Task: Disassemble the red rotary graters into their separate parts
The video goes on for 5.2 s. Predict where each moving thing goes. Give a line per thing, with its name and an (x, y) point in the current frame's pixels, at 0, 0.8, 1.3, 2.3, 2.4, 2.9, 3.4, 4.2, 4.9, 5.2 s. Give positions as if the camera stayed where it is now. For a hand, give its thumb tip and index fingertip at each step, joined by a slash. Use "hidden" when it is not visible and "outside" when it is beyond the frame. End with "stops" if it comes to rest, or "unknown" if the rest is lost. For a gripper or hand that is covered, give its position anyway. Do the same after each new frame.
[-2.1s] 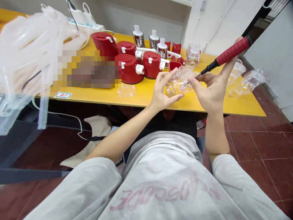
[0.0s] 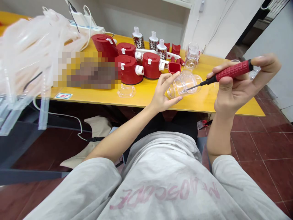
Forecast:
red-handled screwdriver: (223, 75) (222, 71) (222, 72) (221, 70) stops
right hand: (225, 83)/(249, 63) (224, 81)/(255, 52) (228, 81)/(251, 53) (224, 81)/(254, 51) (226, 80)/(256, 48) (221, 82)/(261, 46) (224, 79)/(254, 49) (225, 82)/(257, 47) (227, 83)/(256, 49) (233, 77)/(254, 47)

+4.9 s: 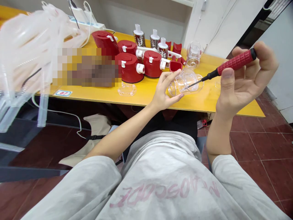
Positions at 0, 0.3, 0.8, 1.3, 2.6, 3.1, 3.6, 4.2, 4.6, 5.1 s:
right hand: (229, 83)/(259, 49) (236, 77)/(258, 46) (234, 79)/(259, 49) (233, 79)/(260, 48) (228, 80)/(261, 50) (234, 75)/(263, 49) (232, 82)/(260, 49) (228, 82)/(259, 51) (228, 81)/(256, 51) (224, 81)/(258, 42)

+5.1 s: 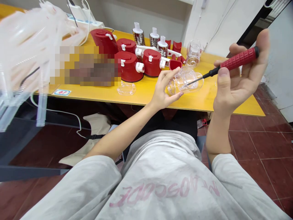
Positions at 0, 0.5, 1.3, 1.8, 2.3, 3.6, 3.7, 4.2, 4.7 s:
red-handled screwdriver: (226, 66) (225, 62) (224, 61) (225, 60) (223, 57) (227, 61) stops
right hand: (225, 79)/(260, 40) (221, 76)/(258, 41) (203, 72)/(272, 23) (199, 67)/(255, 34) (194, 73)/(229, 38) (202, 76)/(246, 39) (201, 76)/(245, 39) (201, 74)/(246, 38) (199, 68)/(245, 34)

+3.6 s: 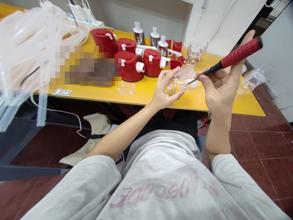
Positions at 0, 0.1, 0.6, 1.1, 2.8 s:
red-handled screwdriver: (228, 61) (227, 61) (227, 61) (229, 60) (242, 61)
right hand: (203, 76)/(247, 39) (202, 77)/(246, 39) (202, 75)/(247, 38) (199, 69)/(247, 34) (203, 67)/(263, 31)

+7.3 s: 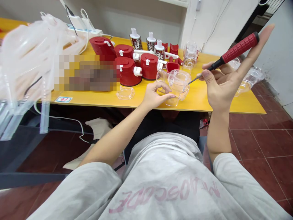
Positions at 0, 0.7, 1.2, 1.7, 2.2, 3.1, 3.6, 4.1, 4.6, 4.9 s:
red-handled screwdriver: (228, 57) (198, 44) (200, 44) (202, 46) (203, 49) (208, 52) (204, 50) (207, 51) (208, 49) (206, 48)
left hand: (177, 96)/(169, 92) (179, 97)/(171, 98) (179, 97)/(170, 98) (178, 95)/(170, 99) (176, 94)/(170, 98) (179, 99)/(172, 102) stops
right hand: (202, 73)/(273, 22) (191, 52)/(204, 7) (191, 29)/(203, 15) (196, 30)/(207, 15) (208, 31)/(211, 18) (200, 63)/(217, 29) (190, 76)/(192, 74) (191, 76)/(191, 80) (192, 75)/(188, 79) (189, 75)/(189, 78)

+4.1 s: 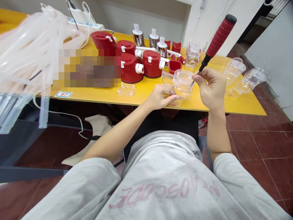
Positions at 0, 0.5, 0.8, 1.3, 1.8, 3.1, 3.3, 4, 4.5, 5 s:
right hand: (194, 75)/(193, 79) (196, 74)/(191, 78) (192, 73)/(192, 77) (193, 74)/(192, 75) (193, 74)/(191, 73) (192, 74)/(193, 76) (191, 74)/(194, 76) (194, 73)/(192, 76) (193, 74)/(191, 75) (192, 74)/(191, 74)

